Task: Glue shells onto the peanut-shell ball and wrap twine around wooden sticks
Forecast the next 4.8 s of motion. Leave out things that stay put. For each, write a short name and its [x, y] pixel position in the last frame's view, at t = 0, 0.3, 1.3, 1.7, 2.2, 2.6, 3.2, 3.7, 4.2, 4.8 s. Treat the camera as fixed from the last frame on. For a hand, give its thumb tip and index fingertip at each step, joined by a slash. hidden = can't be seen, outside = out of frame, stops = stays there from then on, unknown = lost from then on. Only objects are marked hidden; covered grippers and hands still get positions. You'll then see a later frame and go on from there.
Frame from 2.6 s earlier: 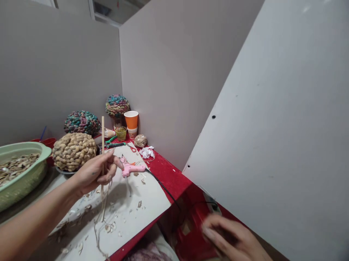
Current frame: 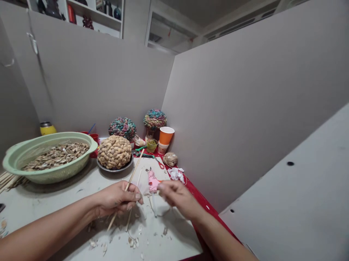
wooden stick: [126, 189] [132, 197] [148, 194] [144, 199] [141, 199] [137, 199] [124, 204] [119, 210] [118, 208] [112, 211]
length of jute twine: [159, 215] [164, 212] [164, 213] [161, 214] [161, 210] [158, 209] [152, 209] [150, 210] [151, 212] [150, 207]
left hand: [143, 197]/[140, 202] [151, 203]/[152, 207] [94, 233]/[108, 210] [121, 199]/[124, 197] [146, 191]/[148, 198] [143, 192]/[145, 197] [140, 181]/[139, 186] [142, 181]/[142, 186] [143, 182]/[141, 189] [142, 182]/[144, 181]
right hand: [159, 184]/[166, 200] [162, 165]/[158, 164] [159, 162]/[157, 168] [154, 167]/[153, 173] [151, 169]/[149, 176] [151, 167]/[149, 172] [147, 171]/[141, 181] [144, 174]/[137, 180] [143, 180]/[142, 190] [141, 187]/[138, 191]

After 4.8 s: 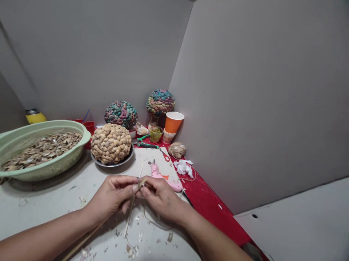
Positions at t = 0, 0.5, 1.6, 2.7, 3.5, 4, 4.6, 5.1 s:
wooden stick: [102, 223] [111, 213] [117, 216] [117, 219] [115, 218] [107, 227] [111, 230] [110, 222]
length of jute twine: [151, 220] [149, 217] [151, 217] [150, 215] [148, 206] [149, 206] [151, 209] [148, 205]
left hand: [141, 186]/[144, 182] [139, 180]/[142, 174] [135, 177]/[137, 187] [143, 185]/[141, 198] [142, 187]/[141, 191] [148, 196]/[143, 201] [150, 209]/[144, 217] [145, 192]/[141, 198]
right hand: [141, 189]/[137, 194] [146, 178]/[142, 182] [142, 184]/[144, 191] [142, 187]/[142, 195] [151, 190]/[152, 195] [151, 199]/[151, 204] [146, 199]/[152, 206] [149, 194]/[150, 202]

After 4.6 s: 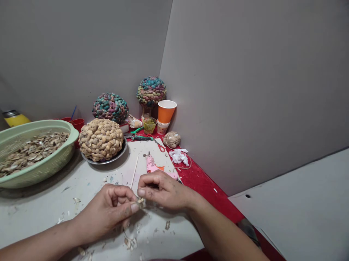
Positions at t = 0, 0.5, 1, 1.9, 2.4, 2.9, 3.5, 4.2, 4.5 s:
wooden stick: [101, 232] [99, 224] [100, 227] [99, 222] [97, 212] [85, 226] [85, 225] [99, 206] [97, 200]
length of jute twine: [143, 204] [140, 200] [137, 199] [138, 198] [131, 187] [135, 199] [141, 199] [144, 188] [140, 196]
left hand: [141, 204]/[137, 213] [135, 188]/[132, 194] [133, 194]/[129, 205] [128, 189]/[130, 192] [131, 179]/[130, 183] [128, 177]/[127, 182] [130, 183]/[129, 188] [123, 170]/[124, 174] [96, 149]/[97, 153]
right hand: [138, 194]/[144, 201] [141, 189]/[142, 197] [139, 199]/[143, 205] [136, 189]/[139, 199] [136, 191]/[139, 198] [135, 186]/[138, 195] [141, 169]/[146, 180] [162, 147]/[160, 155] [151, 156]/[154, 170]

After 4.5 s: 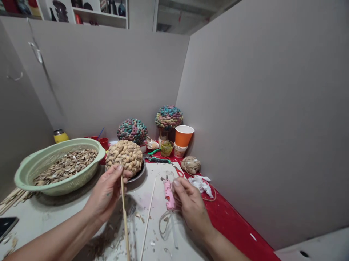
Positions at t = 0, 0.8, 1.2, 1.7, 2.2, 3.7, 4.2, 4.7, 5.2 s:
wooden stick: [125, 216] [134, 180] [125, 218] [129, 227] [123, 227] [124, 208] [138, 224] [135, 225] [138, 236]
length of jute twine: [163, 222] [168, 240] [167, 241] [168, 245] [162, 244] [166, 234] [166, 230] [166, 228] [171, 233]
left hand: [126, 167]/[126, 171] [91, 154]/[81, 146] [153, 222]/[158, 227] [159, 207]/[153, 212] [151, 196]/[151, 195] [142, 181]/[142, 186] [158, 205]/[163, 211] [157, 206]/[160, 214] [164, 224]/[160, 227]
right hand: [174, 180]/[177, 195] [168, 192]/[173, 212] [159, 219]/[169, 228] [169, 198]/[160, 202] [170, 188]/[164, 189] [180, 187]/[179, 193] [173, 205]/[171, 210] [173, 206]/[172, 212] [167, 210]/[167, 215]

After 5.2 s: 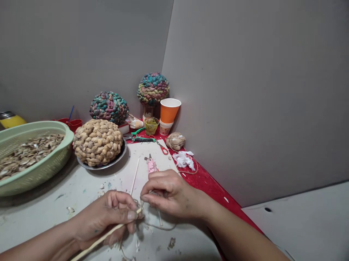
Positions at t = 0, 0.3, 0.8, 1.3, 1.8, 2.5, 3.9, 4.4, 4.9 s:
wooden stick: [107, 234] [106, 232] [109, 232] [105, 224] [103, 229] [125, 203] [132, 212] [123, 190] [78, 229]
length of jute twine: [146, 222] [144, 220] [145, 220] [143, 214] [143, 218] [143, 213] [143, 216] [142, 217] [132, 201]
left hand: [138, 214]/[136, 215] [136, 209]/[134, 210] [137, 211]/[132, 215] [132, 195]/[127, 201] [135, 201]/[129, 214] [129, 205]/[129, 209] [130, 212]/[136, 214] [122, 193]/[124, 193] [128, 218]/[132, 230]
right hand: [143, 198]/[143, 203] [140, 197]/[141, 202] [137, 197]/[138, 201] [140, 192]/[139, 199] [140, 206]/[143, 212] [137, 192]/[149, 202] [136, 201]/[154, 205] [136, 203]/[148, 213] [139, 216]/[146, 221]

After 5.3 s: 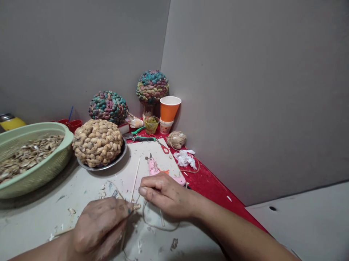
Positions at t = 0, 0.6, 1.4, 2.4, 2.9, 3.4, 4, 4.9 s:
wooden stick: [74, 229] [130, 191] [80, 219] [117, 184] [135, 168] [136, 169] [126, 156] [129, 145]
length of jute twine: [145, 217] [130, 198] [145, 198] [122, 213] [114, 201] [98, 197] [94, 180] [95, 184]
left hand: [126, 218]/[139, 214] [125, 198]/[129, 199] [129, 208]/[138, 205] [148, 187]/[145, 183] [141, 171]/[135, 171] [114, 146]/[114, 143] [92, 125]/[102, 129] unknown
right hand: [140, 192]/[157, 199] [134, 213]/[141, 222] [125, 255]/[132, 249] [129, 220]/[128, 209] [120, 222]/[124, 207] [140, 176]/[139, 180] [131, 157]/[131, 164] [128, 151]/[127, 155]

